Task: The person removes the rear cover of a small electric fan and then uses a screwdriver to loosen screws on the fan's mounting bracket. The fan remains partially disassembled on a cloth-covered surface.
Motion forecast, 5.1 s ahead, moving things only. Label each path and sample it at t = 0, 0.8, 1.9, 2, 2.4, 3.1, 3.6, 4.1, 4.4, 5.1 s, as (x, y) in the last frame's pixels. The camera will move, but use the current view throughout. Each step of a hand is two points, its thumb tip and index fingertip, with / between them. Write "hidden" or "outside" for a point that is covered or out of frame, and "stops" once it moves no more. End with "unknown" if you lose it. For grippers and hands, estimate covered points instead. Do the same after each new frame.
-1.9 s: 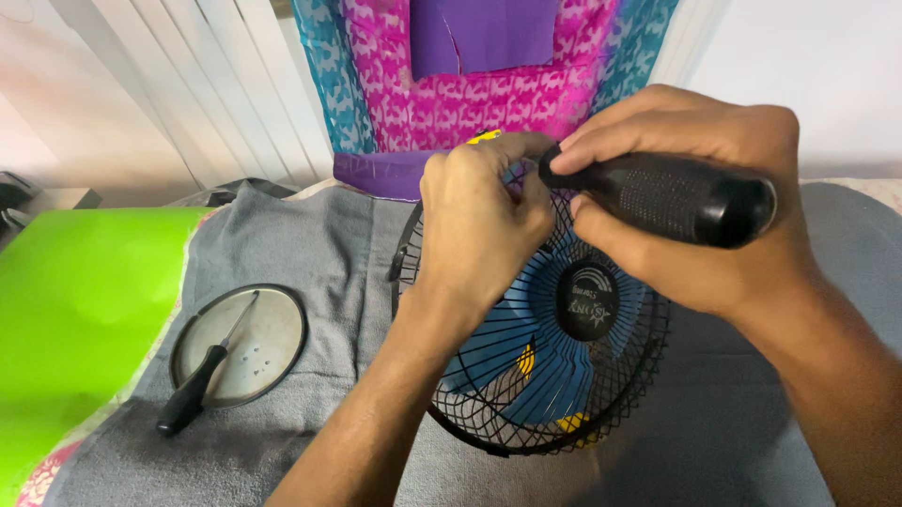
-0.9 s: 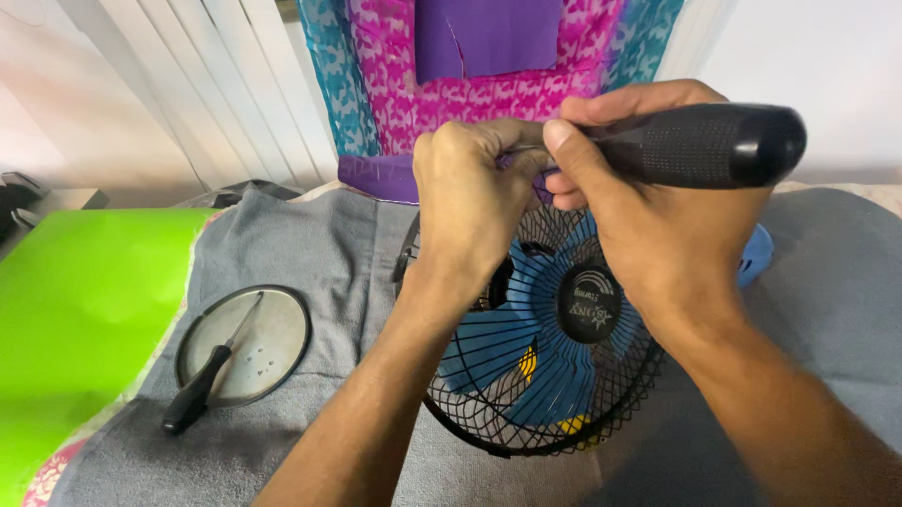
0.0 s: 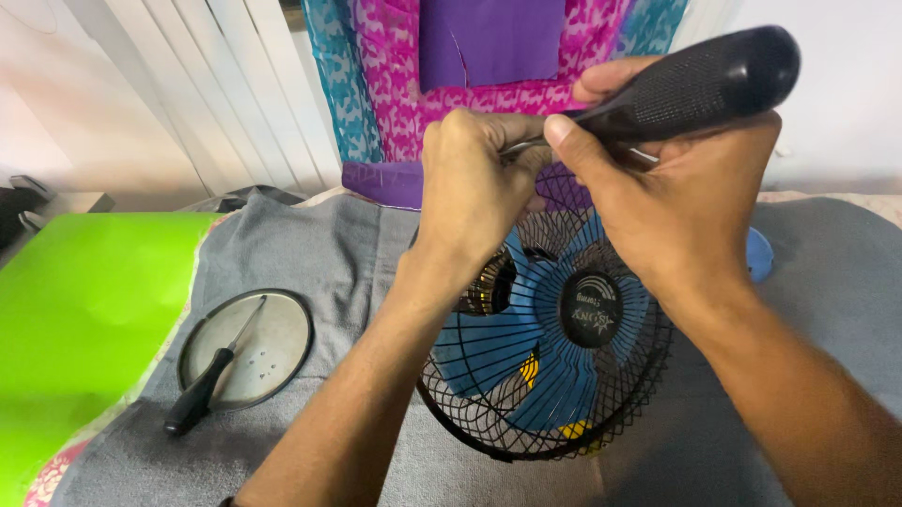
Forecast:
large screwdriver with thick black textured handle: (651, 101) (668, 129) (637, 161) (639, 146) (642, 139) (758, 86) (749, 152) (749, 148) (754, 152) (739, 157)
left hand: (551, 144)/(562, 127) (547, 143)/(560, 122) (531, 150)/(541, 153) (537, 156)/(558, 152) (525, 146)/(527, 164) (468, 122)/(470, 103) (481, 152)/(507, 138) (491, 149)/(499, 141) (490, 150)/(495, 141) (482, 150)/(489, 144)
right hand: (556, 116)/(580, 78) (564, 122)/(585, 109) (526, 149)/(542, 139) (515, 149)/(529, 137) (521, 139)/(535, 124) (663, 42)/(693, 44) (643, 116)/(667, 123) (650, 115)/(668, 118) (669, 114)/(683, 116) (641, 121)/(665, 124)

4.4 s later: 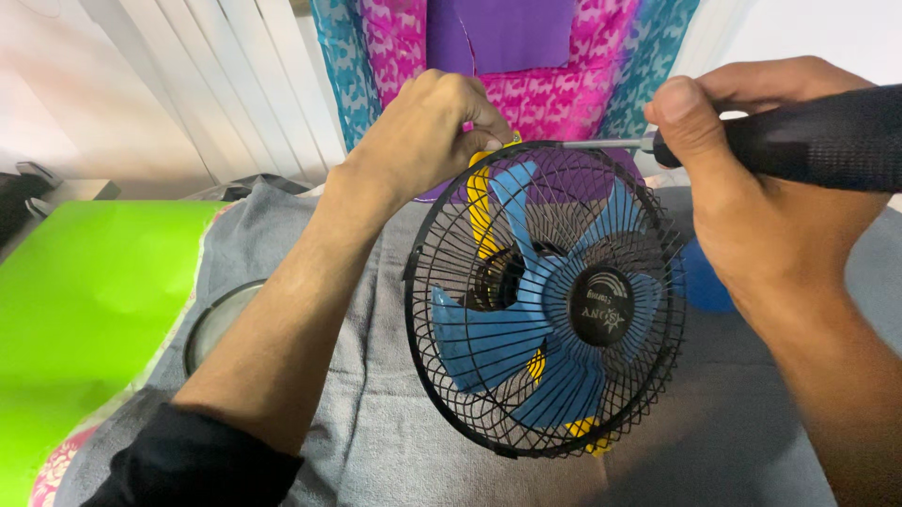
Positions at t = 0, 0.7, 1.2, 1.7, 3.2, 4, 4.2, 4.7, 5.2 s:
large screwdriver with thick black textured handle: (761, 144) (745, 148) (754, 153) (750, 153) (773, 95) (713, 96) (713, 96) (688, 134) (701, 96)
left hand: (494, 144)/(499, 134) (486, 144)/(493, 138) (502, 144)/(468, 91) (503, 150)/(465, 103) (608, 138)/(628, 96) (506, 144)/(511, 131) (507, 143)/(512, 132) (505, 143)/(512, 133) (551, 136)/(571, 95)
right hand: (675, 104)/(690, 107) (647, 113)/(671, 116) (655, 116)/(677, 118) (655, 116)/(676, 120) (638, 85)/(672, 71) (588, 109)/(621, 91) (584, 116)/(613, 93) (586, 144)/(600, 115) (580, 125)/(602, 94)

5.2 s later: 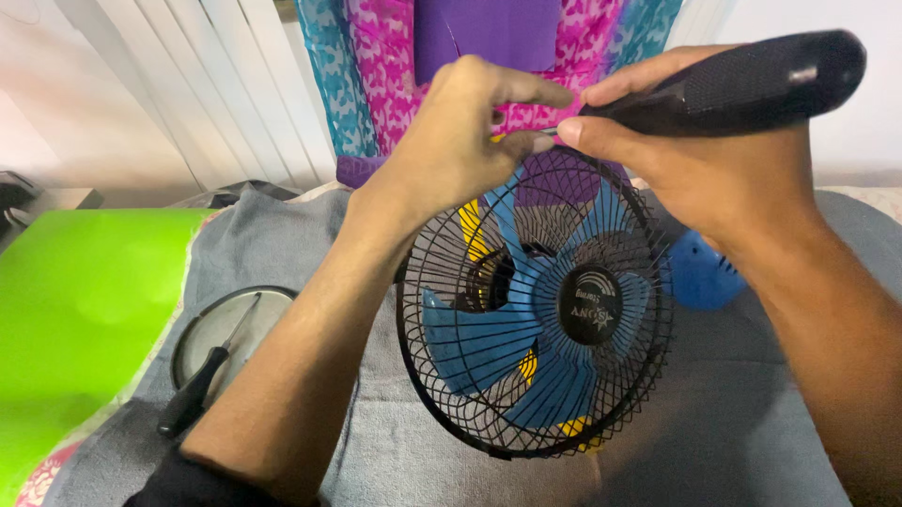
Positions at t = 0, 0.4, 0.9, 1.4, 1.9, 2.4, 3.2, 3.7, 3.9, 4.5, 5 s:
large screwdriver with thick black textured handle: (684, 101) (681, 83) (687, 73) (675, 98) (687, 81) (672, 116) (662, 148) (681, 109) (680, 97) (688, 108) (692, 119)
left hand: (540, 142)/(558, 101) (557, 129)/(567, 113) (562, 129)/(574, 110) (555, 148)/(554, 110) (535, 169)/(515, 98) (565, 149)/(569, 128) (564, 157)/(570, 125) (507, 143)/(478, 92) (483, 143)/(489, 123) (474, 152)/(493, 131) (579, 147)/(599, 117)
right hand: (568, 131)/(588, 100) (576, 153)/(589, 89) (581, 104)/(606, 85) (578, 136)/(590, 95) (584, 113)/(612, 87) (583, 150)/(594, 110) (580, 159)/(591, 135) (610, 116)/(631, 101) (610, 113)/(631, 90) (618, 140)/(622, 104) (653, 116)/(649, 104)

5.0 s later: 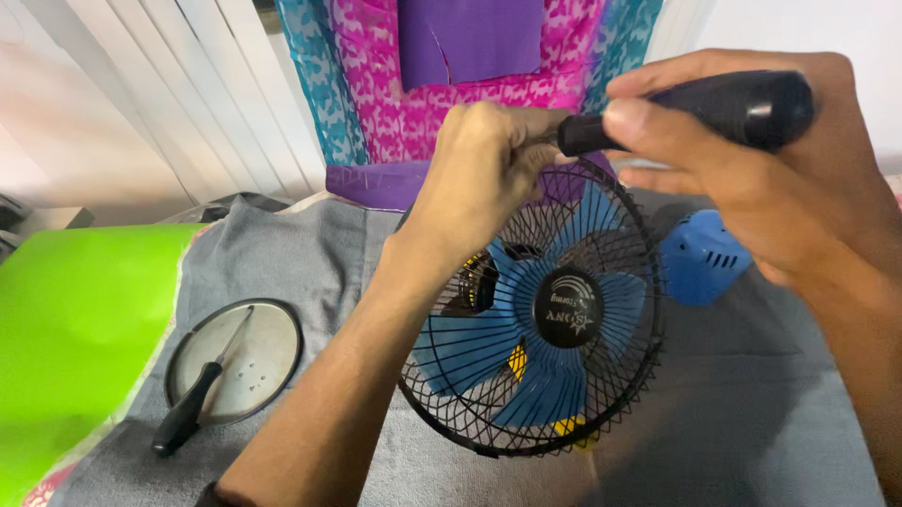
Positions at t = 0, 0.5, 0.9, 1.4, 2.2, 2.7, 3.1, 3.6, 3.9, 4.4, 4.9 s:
large screwdriver with thick black textured handle: (669, 118) (667, 138) (659, 162) (654, 152) (634, 122) (646, 108) (642, 116) (645, 104) (636, 128) stops
left hand: (561, 148)/(580, 117) (569, 150)/(564, 130) (562, 159)/(563, 141) (555, 154)/(561, 140) (543, 144)/(550, 126) (536, 141)/(552, 130) (544, 141)/(547, 127) (543, 140)/(547, 145) (535, 140)/(547, 128) (541, 143)/(550, 129) (530, 144)/(537, 133)
right hand: (629, 117)/(626, 104) (667, 141)/(648, 108) (634, 186)/(628, 146) (631, 183)/(633, 125) (559, 131)/(613, 86) (554, 126)/(583, 96) (559, 139)/(582, 103) (544, 118)/(578, 100) (540, 142)/(557, 112) (547, 125)/(579, 110) (547, 154)/(561, 143)

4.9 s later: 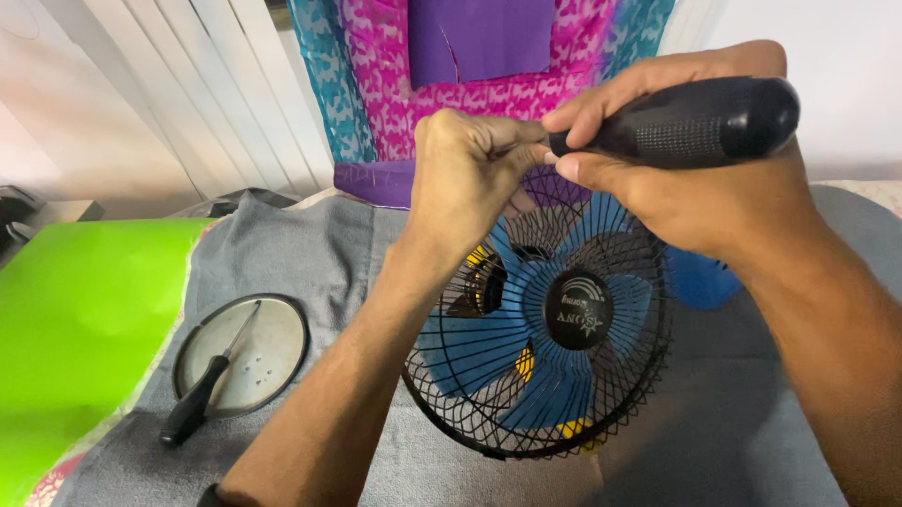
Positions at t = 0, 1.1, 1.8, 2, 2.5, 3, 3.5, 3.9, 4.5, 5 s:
large screwdriver with thick black textured handle: (655, 128) (706, 113) (679, 121) (676, 132) (663, 142) (675, 134) (674, 93) (668, 79) (658, 110) (662, 111)
left hand: (543, 144)/(550, 133) (495, 141)/(505, 144) (490, 139)/(504, 147) (491, 138)/(502, 155) (474, 131)/(490, 115) (480, 140)/(509, 93) (572, 138)/(573, 127) (560, 126)/(565, 121) (559, 138)/(561, 119) (557, 139)/(558, 133)
right hand: (562, 154)/(577, 143) (623, 131)/(630, 102) (597, 134)/(607, 106) (592, 138)/(600, 113) (585, 157)/(588, 128) (594, 146)/(600, 118) (579, 121)/(606, 98) (569, 93)/(614, 95) (572, 143)/(587, 97) (566, 129)/(614, 113)

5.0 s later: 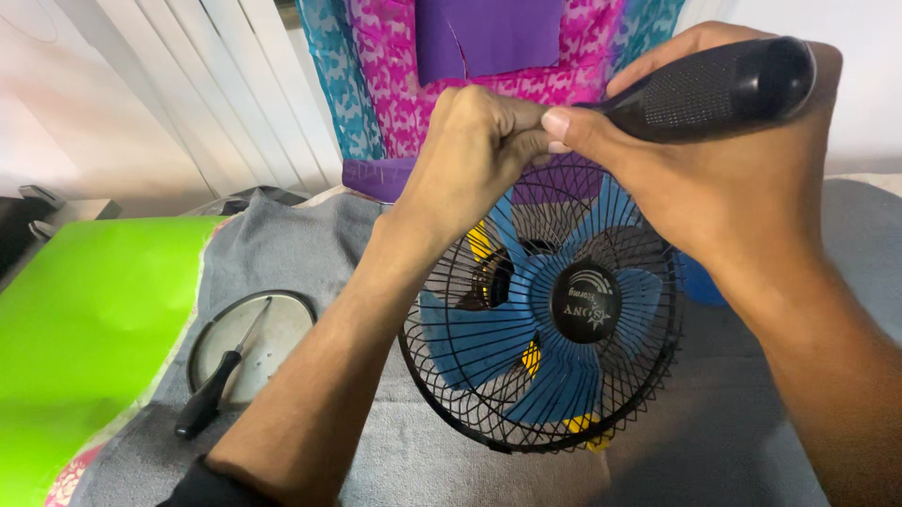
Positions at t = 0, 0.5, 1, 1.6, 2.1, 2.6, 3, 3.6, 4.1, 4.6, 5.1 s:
large screwdriver with thick black textured handle: (665, 101) (653, 122) (657, 101) (629, 143) (659, 115) (651, 143) (663, 121) (643, 153) (664, 121) (659, 146) (660, 148)
left hand: (560, 132)/(562, 126) (545, 143)/(552, 120) (552, 146)/(560, 131) (533, 146)/(536, 130) (557, 143)/(550, 147) (556, 157)/(525, 156) (549, 142)/(554, 144) (542, 149)/(545, 136) (563, 143)/(558, 150) (544, 153)/(550, 146) (553, 149)/(543, 164)
right hand: (568, 120)/(617, 104) (576, 149)/(586, 115) (568, 107)/(617, 91) (546, 163)/(561, 128) (566, 122)/(605, 101) (579, 168)/(582, 134) (562, 129)/(600, 111) (552, 172)/(559, 139) (587, 151)/(592, 111) (557, 145)/(584, 117) (577, 176)/(577, 150)

